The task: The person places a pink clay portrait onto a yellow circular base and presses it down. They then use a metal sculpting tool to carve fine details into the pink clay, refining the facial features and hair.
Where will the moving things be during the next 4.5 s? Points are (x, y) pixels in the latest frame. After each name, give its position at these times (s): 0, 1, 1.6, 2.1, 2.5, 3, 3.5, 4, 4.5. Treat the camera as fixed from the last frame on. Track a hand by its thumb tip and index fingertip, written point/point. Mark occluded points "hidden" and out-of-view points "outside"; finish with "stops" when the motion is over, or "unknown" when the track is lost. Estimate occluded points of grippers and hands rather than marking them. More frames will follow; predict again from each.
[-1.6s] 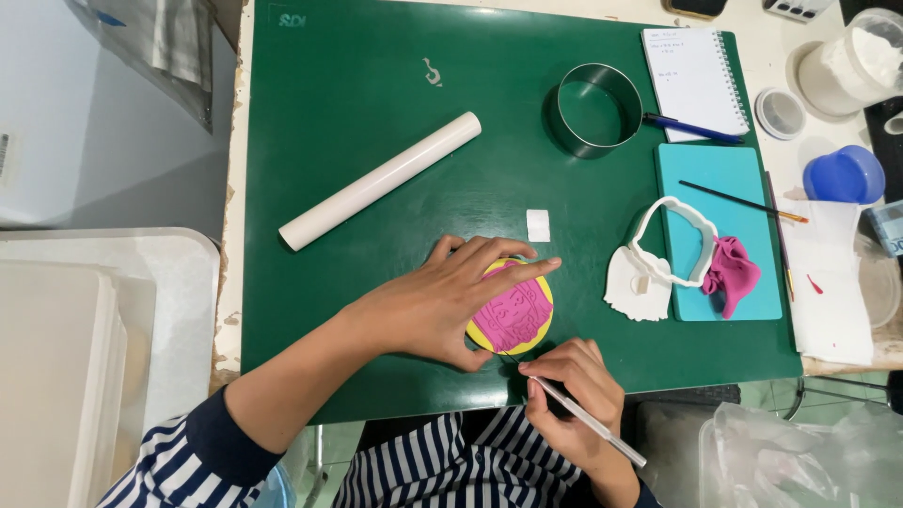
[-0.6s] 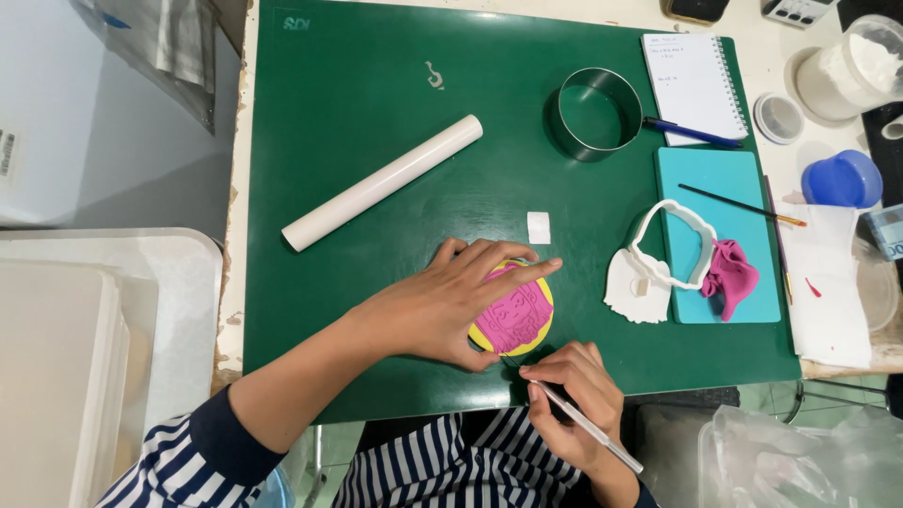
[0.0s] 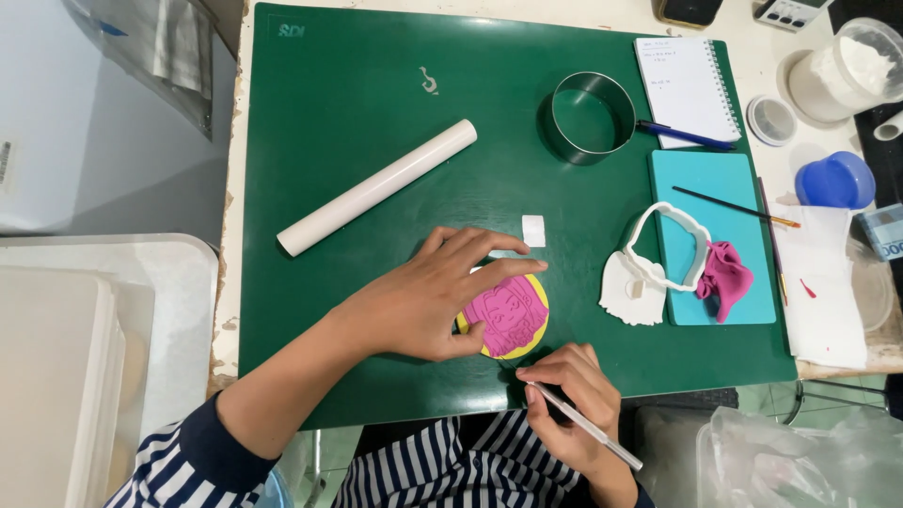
yellow disc with pink clay portrait: (504, 313) (503, 311) (502, 311) (502, 310) (502, 308) (506, 310) (449, 333) (480, 290) (485, 291)
silver metal sculpting knife: (576, 418) (555, 436) (550, 436) (547, 430) (547, 427) (573, 442) (567, 390) (616, 380) (613, 388)
left hand: (487, 331)/(542, 271) (497, 332)/(532, 261) (502, 343)/(532, 255) (503, 347)/(533, 258) (504, 351)/(534, 263) (505, 345)/(539, 263) (447, 396)/(478, 286) (460, 344)/(506, 253) (464, 341)/(511, 254)
right hand: (528, 384)/(521, 380) (519, 393)/(519, 394) (516, 391)/(516, 391) (514, 388)/(516, 388) (513, 388)/(516, 385) (537, 394)/(535, 382) (549, 343)/(544, 308) (601, 342)/(598, 320) (594, 348)/(585, 334)

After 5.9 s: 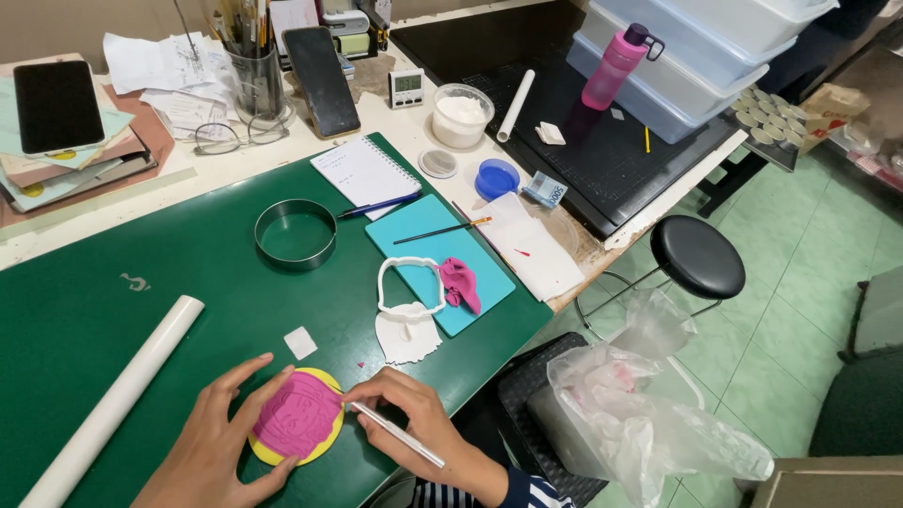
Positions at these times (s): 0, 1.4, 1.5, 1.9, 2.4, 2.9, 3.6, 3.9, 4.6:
yellow disc with pink clay portrait: (296, 416) (293, 416) (293, 416) (295, 417) (296, 416) (306, 394) (282, 422) stops
silver metal sculpting knife: (391, 429) (391, 431) (391, 432) (392, 431) (391, 431) (394, 481) outside stops
left hand: (299, 468)/(292, 372) (294, 468)/(290, 376) (295, 465)/(290, 376) (296, 467)/(292, 377) (297, 462)/(293, 377) (300, 439)/(306, 354) (283, 472)/(284, 386) stops
right hand: (358, 412)/(343, 400) (362, 412)/(344, 403) (361, 412)/(345, 404) (361, 413)/(345, 401) (359, 413)/(341, 401) (362, 461)/(355, 447) (322, 498)/(321, 490) stops

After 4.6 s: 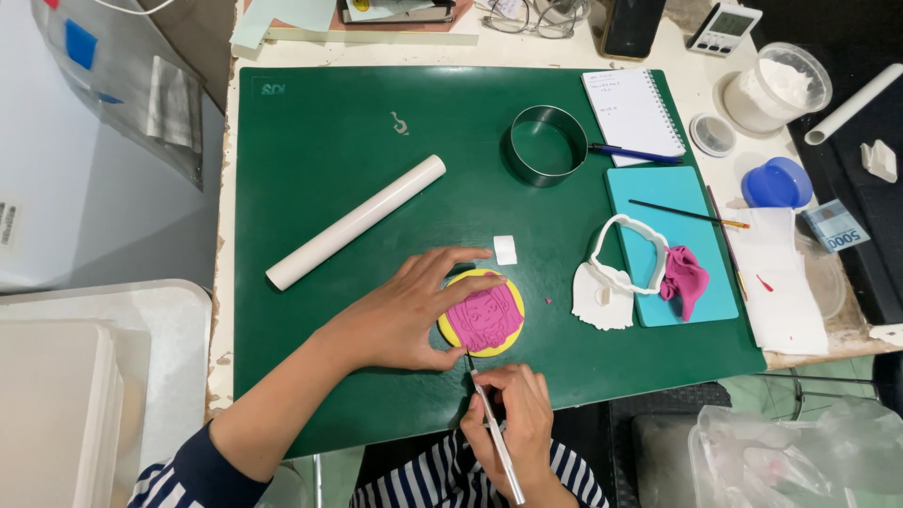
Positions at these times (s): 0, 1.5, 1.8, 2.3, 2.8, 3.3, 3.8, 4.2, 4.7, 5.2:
silver metal sculpting knife: (495, 430) (561, 338) (529, 321) (524, 323) (524, 322) (523, 318) (522, 315) (513, 305) (508, 300) (503, 300)
left hand: (462, 353)/(501, 282) (474, 362)/(502, 273) (474, 370)/(502, 271) (477, 370)/(502, 267) (479, 367)/(503, 267) (483, 366)/(505, 269) (482, 371)/(509, 276) (481, 373)/(509, 278) (476, 375)/(502, 257) (477, 375)/(500, 255)
right hand: (475, 394)/(477, 386) (523, 336)/(511, 330) (501, 339)/(500, 320) (496, 342)/(497, 322) (495, 339)/(496, 321) (497, 337)/(497, 311) (496, 338)/(496, 303) (492, 329)/(486, 296) (492, 327)/(487, 295) (493, 328)/(491, 304)

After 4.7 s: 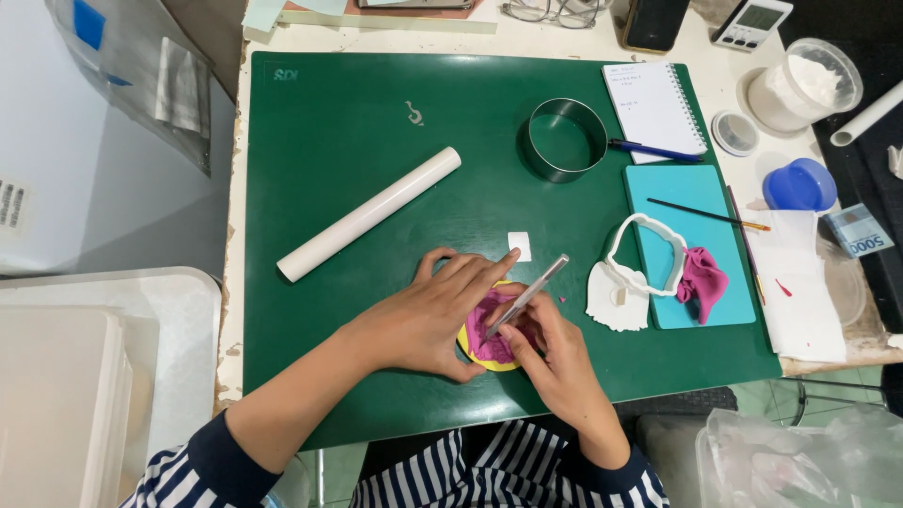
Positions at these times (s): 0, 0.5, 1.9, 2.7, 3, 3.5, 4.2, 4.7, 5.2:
silver metal sculpting knife: (522, 301) (517, 300) (539, 401) (535, 405) (534, 410) (531, 419) (548, 418) (546, 410) (573, 362)
left hand: (487, 376)/(517, 257) (488, 376)/(515, 255) (484, 375)/(513, 255) (489, 369)/(514, 256) (487, 369)/(514, 256) (484, 369)/(513, 256) (492, 371)/(522, 265) (480, 371)/(524, 279) (479, 375)/(512, 289)
right hand: (505, 328)/(500, 295) (505, 328)/(503, 304) (508, 384)/(514, 372) (507, 387)/(512, 378) (506, 390)/(511, 380) (502, 396)/(509, 388) (515, 397)/(518, 388) (513, 395)/(517, 384) (549, 366)/(553, 358)

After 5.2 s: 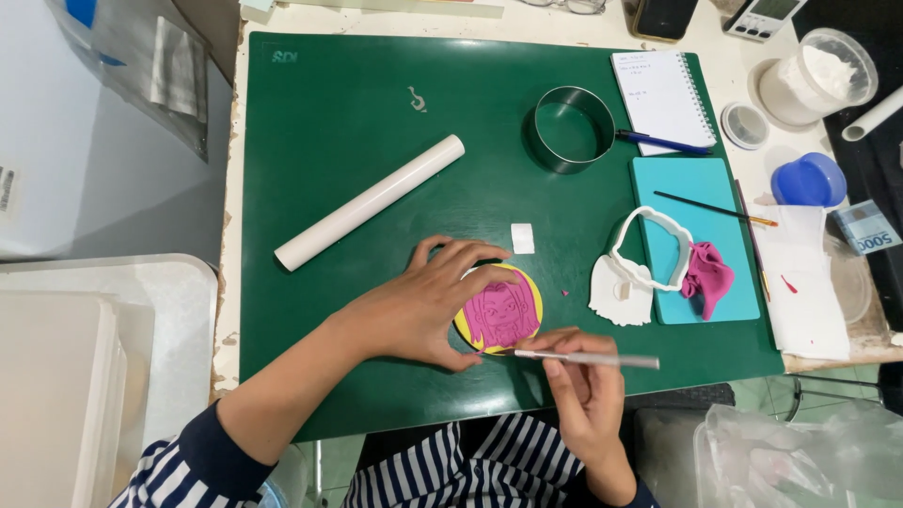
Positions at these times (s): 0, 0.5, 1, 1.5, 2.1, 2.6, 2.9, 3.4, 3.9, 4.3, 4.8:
silver metal sculpting knife: (576, 357) (552, 319) (548, 317) (551, 318) (583, 380) (546, 415) (544, 415) (539, 419) (544, 425) (553, 415) (575, 351)
small pink clay scrap: hidden hidden hidden hidden hidden hidden hidden (481, 348) (482, 349) (482, 375) (480, 370)
right hand: (551, 361)/(555, 353) (532, 333)/(532, 312) (530, 332)/(528, 312) (532, 332)/(530, 310) (545, 372)/(566, 365) (517, 394)/(528, 392) (515, 394)/(526, 392) (511, 395)/(522, 395) (517, 404)/(524, 400) (522, 402)/(528, 393) (547, 356)/(565, 341)

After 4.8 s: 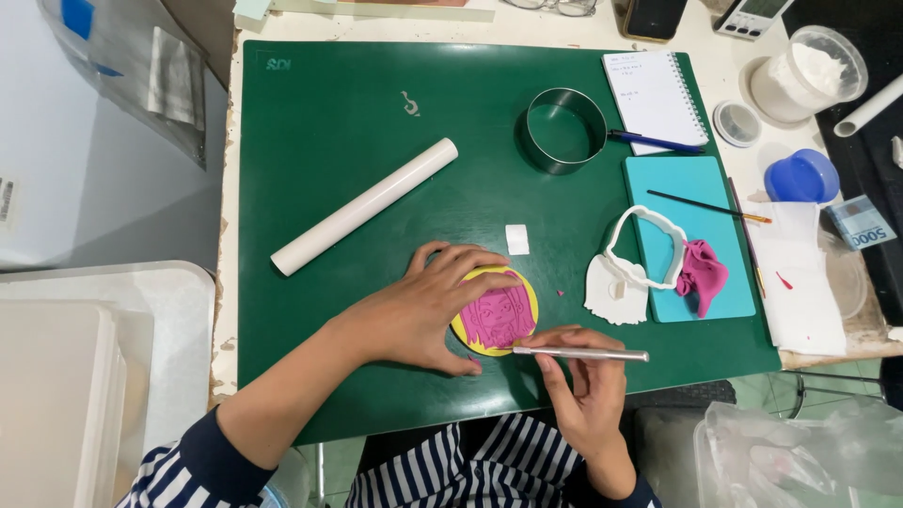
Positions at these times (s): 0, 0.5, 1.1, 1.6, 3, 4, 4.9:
silver metal sculpting knife: (571, 353) (559, 354) (562, 351) (566, 350) (544, 424) (561, 415) (543, 412)
left hand: (480, 378)/(517, 286) (486, 382)/(516, 280) (487, 367)/(515, 276) (487, 368)/(516, 276) (485, 373)/(516, 277) (479, 367)/(526, 283) (483, 360)/(525, 280)
right hand: (544, 358)/(561, 343) (529, 359)/(547, 346) (534, 357)/(552, 342) (538, 355)/(554, 336) (516, 396)/(526, 398) (531, 396)/(538, 386) (515, 391)/(521, 382)

